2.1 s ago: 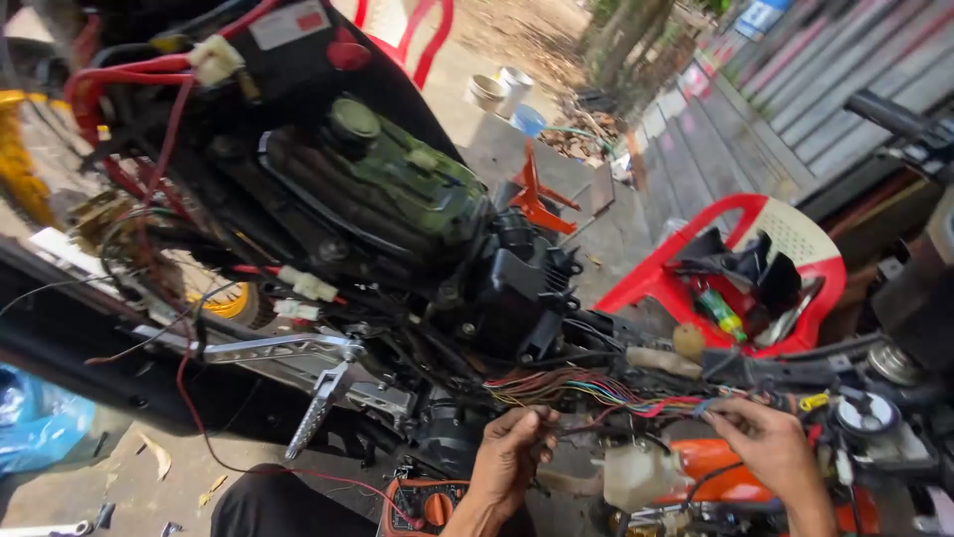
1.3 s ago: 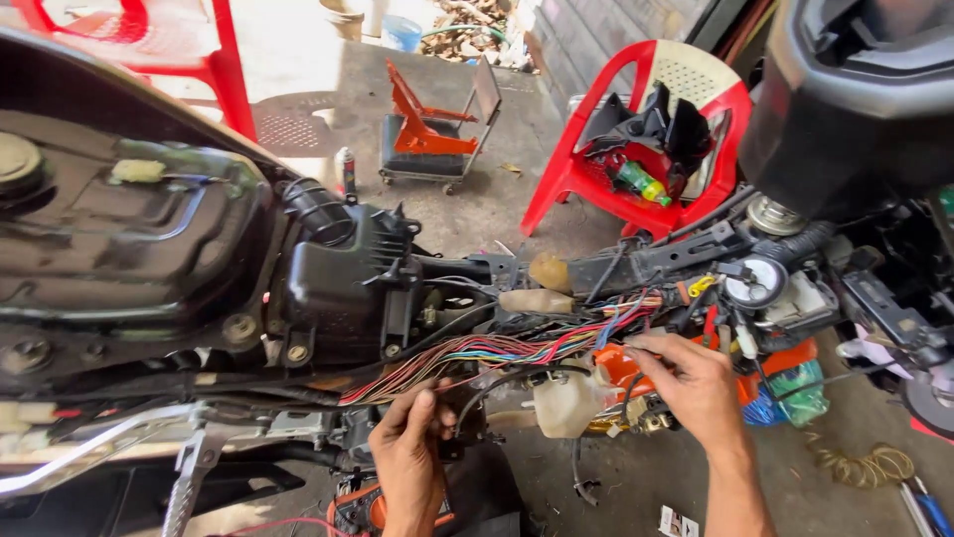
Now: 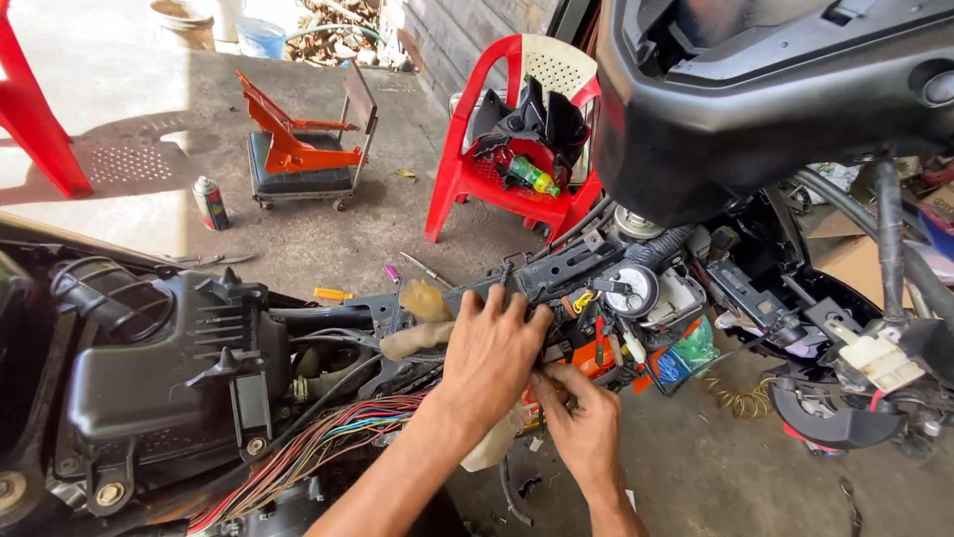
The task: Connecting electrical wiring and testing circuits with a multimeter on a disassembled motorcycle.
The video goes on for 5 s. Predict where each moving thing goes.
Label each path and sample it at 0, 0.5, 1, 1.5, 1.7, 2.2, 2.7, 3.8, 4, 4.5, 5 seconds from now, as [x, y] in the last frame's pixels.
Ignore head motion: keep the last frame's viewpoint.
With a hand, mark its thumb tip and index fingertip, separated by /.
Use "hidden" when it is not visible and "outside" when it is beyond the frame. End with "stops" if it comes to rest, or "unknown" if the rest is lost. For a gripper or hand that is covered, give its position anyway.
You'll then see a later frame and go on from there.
multicolored wiring harness: [373, 418] [357, 422] [463, 392] [476, 386] [480, 388] [457, 405] [443, 403] [450, 386] [441, 389] [448, 397] [456, 384]
left hand: [526, 342]/[532, 328] [533, 321]/[528, 322] [538, 326]/[541, 319] [539, 325]/[537, 321] [538, 324]/[535, 318] [540, 334]/[548, 314] [539, 332]/[541, 304] [545, 332]/[545, 283] [545, 332]/[544, 284] [550, 349]/[548, 296] [546, 346]/[551, 292]
right hand: [536, 380]/[538, 375] [532, 352]/[537, 363] [537, 333]/[549, 344] [547, 342]/[545, 356] [546, 344]/[541, 357] [553, 348]/[539, 357] [552, 349]/[534, 358] [555, 353]/[539, 379] [558, 353]/[545, 381] outside/[534, 520] outside

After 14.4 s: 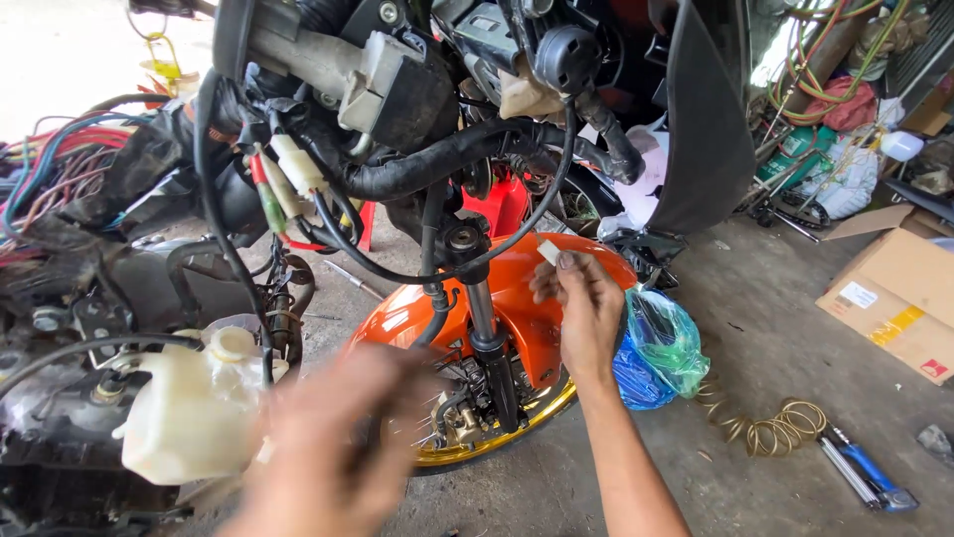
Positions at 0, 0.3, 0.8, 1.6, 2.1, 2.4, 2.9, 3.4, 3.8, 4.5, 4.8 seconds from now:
white wire connector: [550, 254] [559, 266] [553, 259] [533, 267] [549, 276] [543, 279] [539, 277] [537, 277] [536, 278] stops
right hand: [560, 263]/[544, 265] [569, 275]/[556, 284] [552, 291]/[558, 276] [533, 241]/[529, 254] [562, 236]/[543, 257] [544, 247]/[524, 254] [544, 258]/[532, 262] [539, 204]/[531, 224] [546, 261]/[538, 253] [550, 210]/[539, 256] [558, 235]/[535, 262]

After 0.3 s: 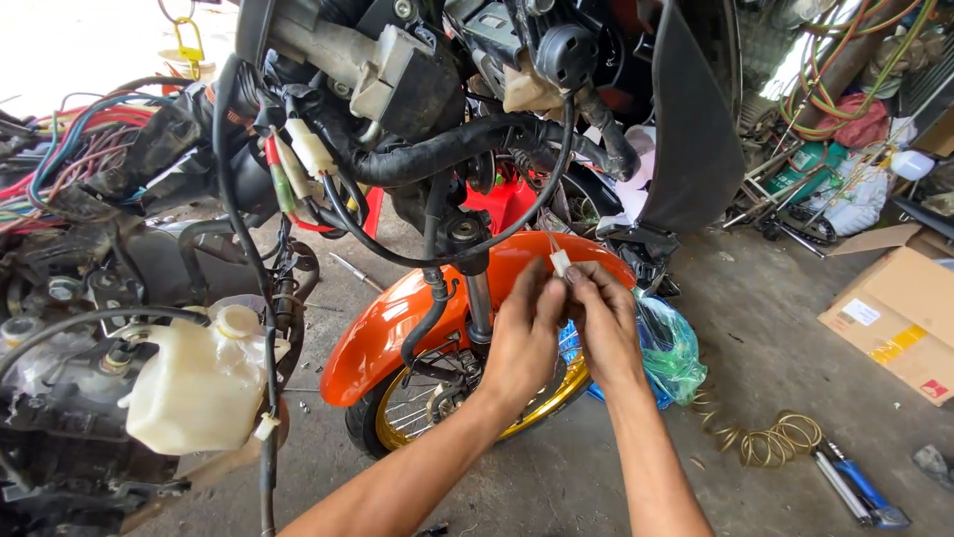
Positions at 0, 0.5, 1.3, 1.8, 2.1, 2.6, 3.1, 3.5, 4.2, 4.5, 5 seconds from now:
white wire connector: [560, 263] [555, 256] [535, 262] [550, 272] [543, 275] stops
left hand: [563, 282]/[544, 260] [553, 240]/[559, 239] [519, 261]/[533, 255] [547, 278]/[555, 268] [533, 272]/[550, 264] [528, 268]/[546, 269] [529, 273]/[539, 259] [527, 277]/[535, 262] [530, 284]/[542, 274] [526, 284]/[539, 273] [531, 283]/[534, 265]
right hand: [569, 272]/[556, 281] [552, 288]/[559, 273] [536, 237]/[532, 250] [564, 233]/[545, 253] [546, 243]/[527, 249] [546, 254]/[534, 258] [544, 201]/[535, 220] [548, 258]/[540, 249] [554, 207]/[541, 252] [560, 232]/[537, 257] [552, 252]/[542, 253]

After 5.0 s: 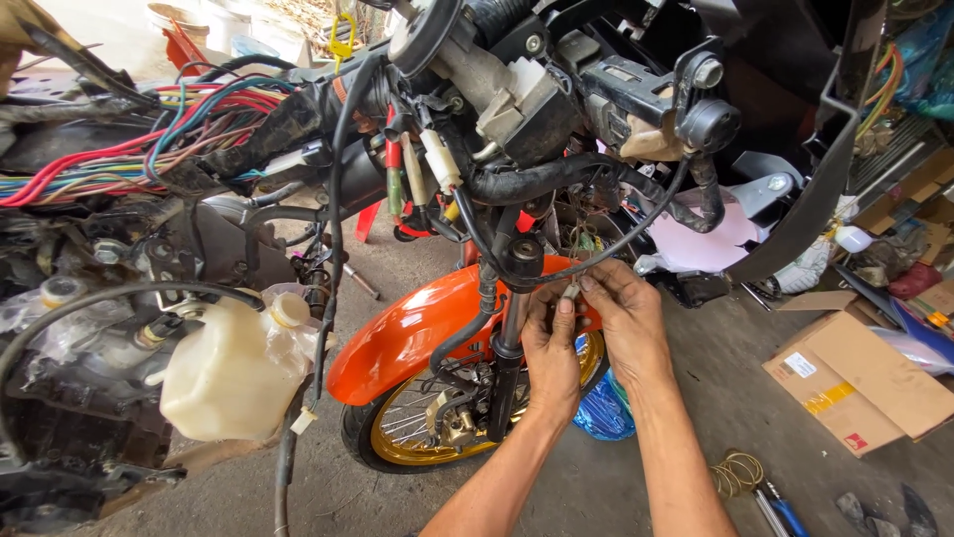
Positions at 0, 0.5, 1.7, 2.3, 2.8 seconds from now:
white wire connector: [571, 289] [571, 295] [593, 266] [583, 271] [583, 276]
small black plug: hidden [564, 315] [573, 374] [567, 381] [573, 391]
left hand: [565, 295]/[568, 279] [554, 311]/[562, 292] [590, 387]/[575, 371] [585, 392]/[567, 376] [597, 401]/[572, 388]

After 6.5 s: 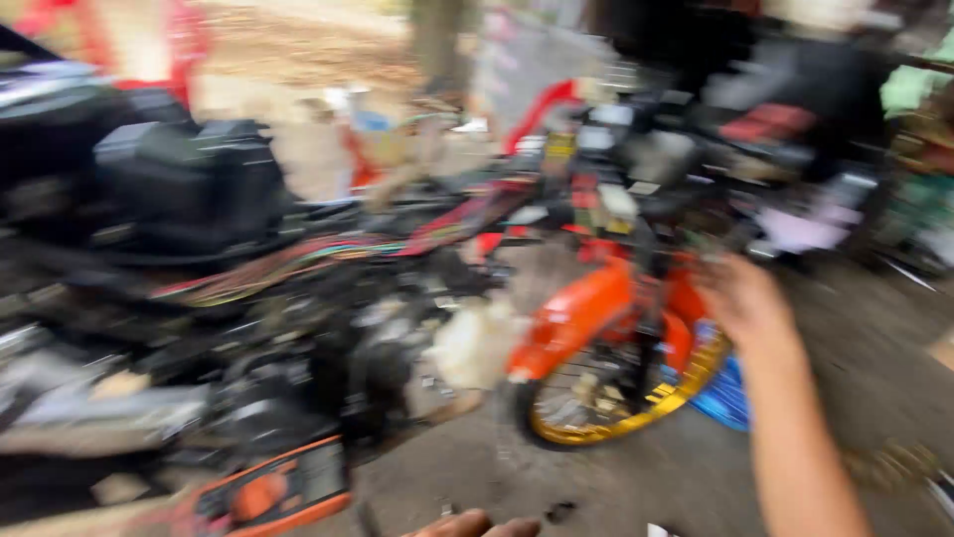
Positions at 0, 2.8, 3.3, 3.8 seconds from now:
orange digital multimeter: [271, 491] [300, 443] [302, 450] [298, 391]
left hand: [491, 515]/[523, 475] [317, 504]/[270, 424] [319, 506]/[274, 420] [454, 386]/[453, 352]

